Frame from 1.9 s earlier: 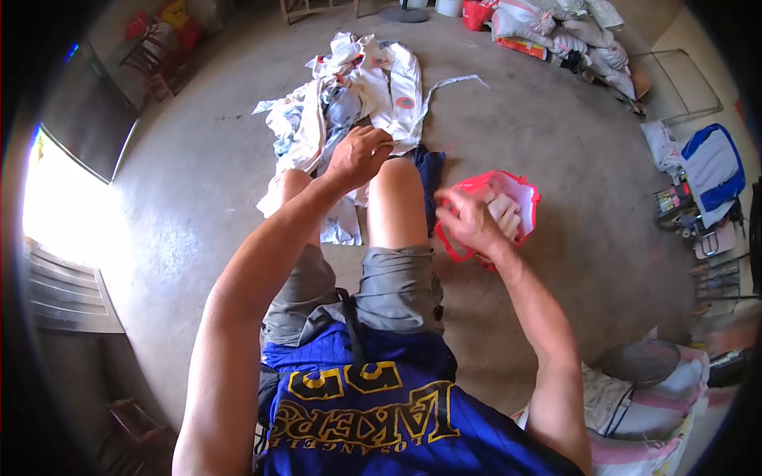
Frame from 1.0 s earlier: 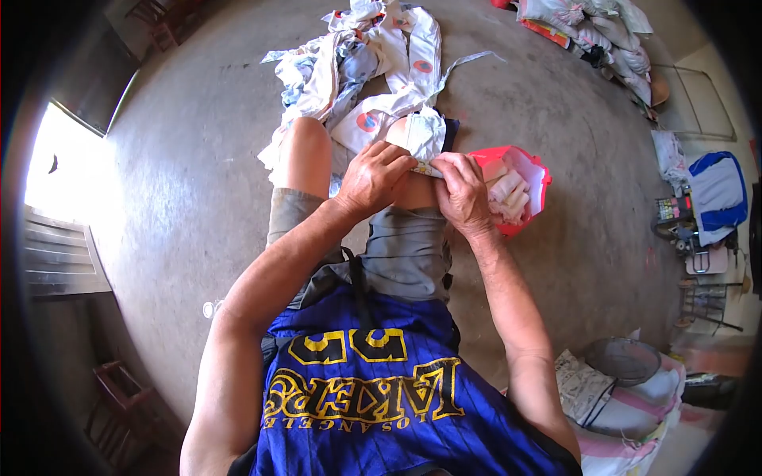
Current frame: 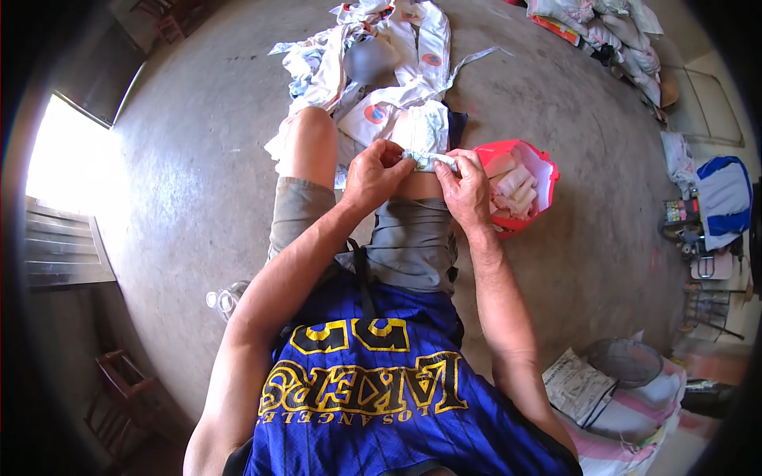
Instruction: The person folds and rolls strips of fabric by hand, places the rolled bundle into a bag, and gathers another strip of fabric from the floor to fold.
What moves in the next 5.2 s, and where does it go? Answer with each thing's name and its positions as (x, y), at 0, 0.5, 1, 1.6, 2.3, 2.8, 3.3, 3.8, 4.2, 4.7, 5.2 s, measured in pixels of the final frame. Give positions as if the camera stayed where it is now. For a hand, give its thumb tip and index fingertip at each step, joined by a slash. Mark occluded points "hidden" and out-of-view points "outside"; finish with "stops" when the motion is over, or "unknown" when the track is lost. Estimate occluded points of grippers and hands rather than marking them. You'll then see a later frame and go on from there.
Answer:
left hand: (411, 161)/(400, 152) (412, 179)/(421, 159) (411, 178)/(420, 163) (411, 176)/(418, 156) (413, 174)/(408, 156) (409, 163)/(408, 147) (411, 177)/(414, 160) (405, 178)/(413, 164) (408, 179)/(405, 163) (410, 167)/(401, 153) (410, 181)/(421, 165)
right hand: (435, 166)/(447, 160) (433, 157)/(455, 143) (455, 161)/(467, 148) (438, 168)/(439, 156) (440, 176)/(446, 160) (440, 167)/(450, 147) (436, 178)/(438, 155) (438, 178)/(438, 163) (436, 181)/(441, 160) (435, 165)/(451, 148) (437, 164)/(452, 148)

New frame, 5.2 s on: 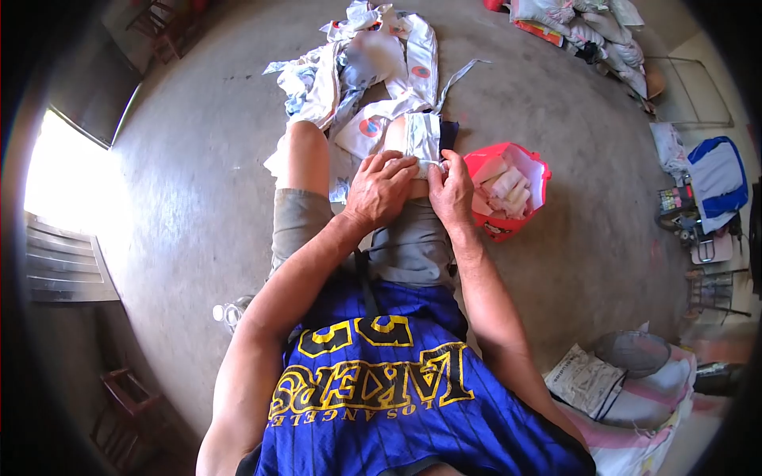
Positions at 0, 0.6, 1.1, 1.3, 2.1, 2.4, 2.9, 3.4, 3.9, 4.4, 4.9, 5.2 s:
left hand: (407, 183)/(417, 168) (408, 179)/(419, 163) (414, 170)/(416, 154) (416, 163)/(413, 146) (409, 176)/(415, 164) (411, 176)/(416, 164) (412, 176)/(417, 164) (412, 174)/(417, 163) (414, 180)/(419, 167) stops
right hand: (431, 167)/(444, 151) (433, 181)/(434, 161) (438, 180)/(443, 165) (438, 167)/(449, 152) (454, 215)/(456, 185) unknown

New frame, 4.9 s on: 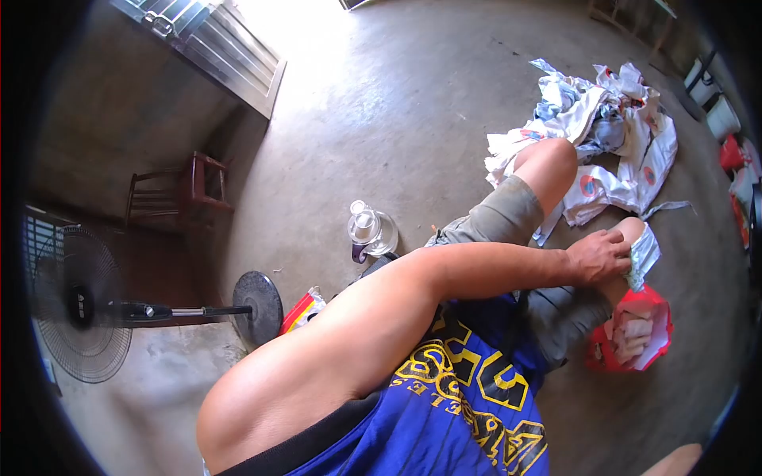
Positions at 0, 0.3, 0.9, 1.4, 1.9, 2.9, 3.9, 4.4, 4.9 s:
right hand: (639, 336)/(643, 322) (632, 334)/(636, 321) (625, 285)/(632, 278) (630, 294)/(635, 286) (612, 329)/(619, 319) (635, 315)/(640, 306) (695, 330)/(697, 314) (642, 300)/(657, 286) (626, 298)/(640, 282)

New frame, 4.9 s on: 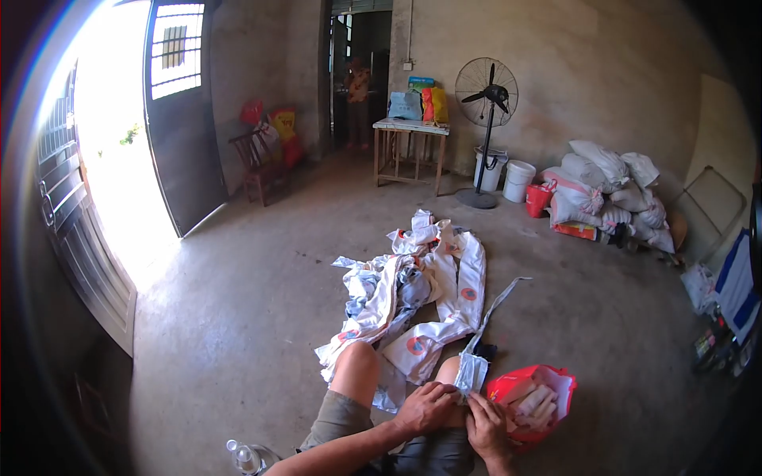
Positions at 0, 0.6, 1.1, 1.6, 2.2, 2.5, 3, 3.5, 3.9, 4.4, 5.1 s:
left hand: (452, 407)/(458, 397) (450, 406)/(457, 395) (451, 407)/(458, 393) (446, 410)/(454, 400) (449, 408)/(457, 397) (458, 398)/(448, 394) (456, 402)/(464, 394) (455, 401)/(465, 389) (450, 408)/(459, 397) (457, 393)/(454, 380) (455, 401)/(464, 389)
right hand: (468, 415)/(469, 398) (472, 406)/(473, 394) (472, 404)/(475, 391) (476, 409)/(476, 398) (473, 413)/(478, 403) (475, 402)/(482, 399) (474, 396)/(490, 385) (474, 404)/(479, 390) (473, 412)/(477, 401) (476, 395)/(490, 382) (471, 403)/(477, 389)

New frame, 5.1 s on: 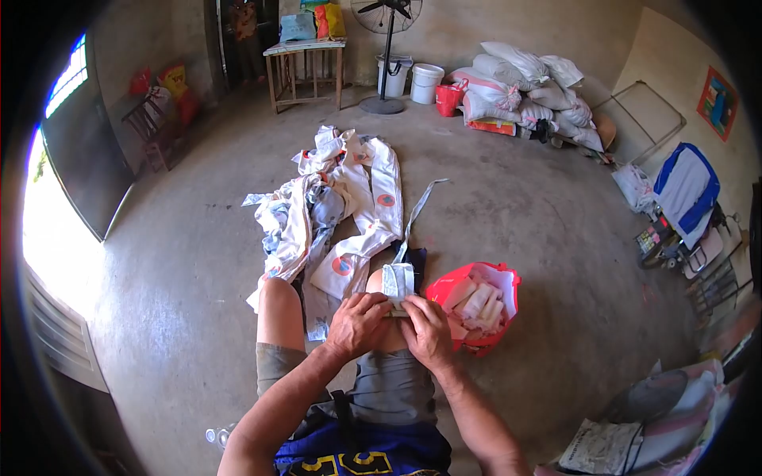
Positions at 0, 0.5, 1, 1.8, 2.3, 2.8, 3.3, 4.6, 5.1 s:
long white fabric strip with a narrow tail: (398, 283) (400, 284) (400, 284) (397, 282) (396, 283) (395, 287) (392, 287) (404, 292) (435, 310)
left hand: (385, 322)/(389, 305) (387, 322)/(390, 311) (389, 306)/(384, 294) (388, 318)/(390, 302) (387, 320)/(387, 309) (386, 316)/(377, 303) (379, 327)/(383, 314) (388, 342)/(397, 322) (415, 362)/(427, 344)
right hand: (403, 321)/(405, 302) (407, 322)/(408, 310) (405, 308)/(417, 291) (405, 320)/(408, 298) (408, 321)/(405, 307) (404, 317)/(411, 303) (405, 319)/(409, 301) (419, 338)/(414, 321) (439, 360)/(441, 341)

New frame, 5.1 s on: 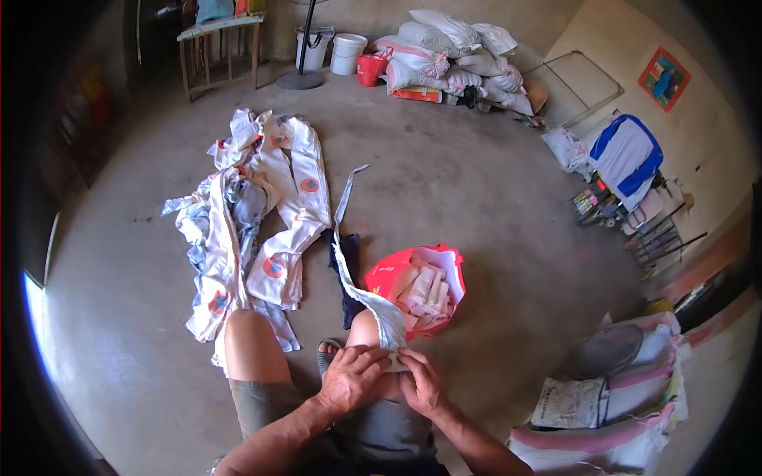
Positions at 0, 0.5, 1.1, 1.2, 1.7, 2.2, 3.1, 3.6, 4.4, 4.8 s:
left hand: (380, 381)/(388, 364) (368, 374)/(375, 361) (365, 378)/(372, 363) (366, 373)/(368, 356) (370, 355)/(367, 339) (369, 369)/(378, 354) (364, 323)/(358, 325) (373, 342)/(359, 338) (381, 361)/(391, 351) (382, 356)/(395, 341)
right hand: (403, 374)/(402, 357) (395, 374)/(397, 356) (394, 375)/(398, 363) (396, 373)/(401, 358) (392, 351)/(405, 331) (396, 369)/(398, 352) (387, 360)/(394, 342) (387, 375)/(392, 370) (385, 386)/(387, 380) (385, 387)/(386, 381)

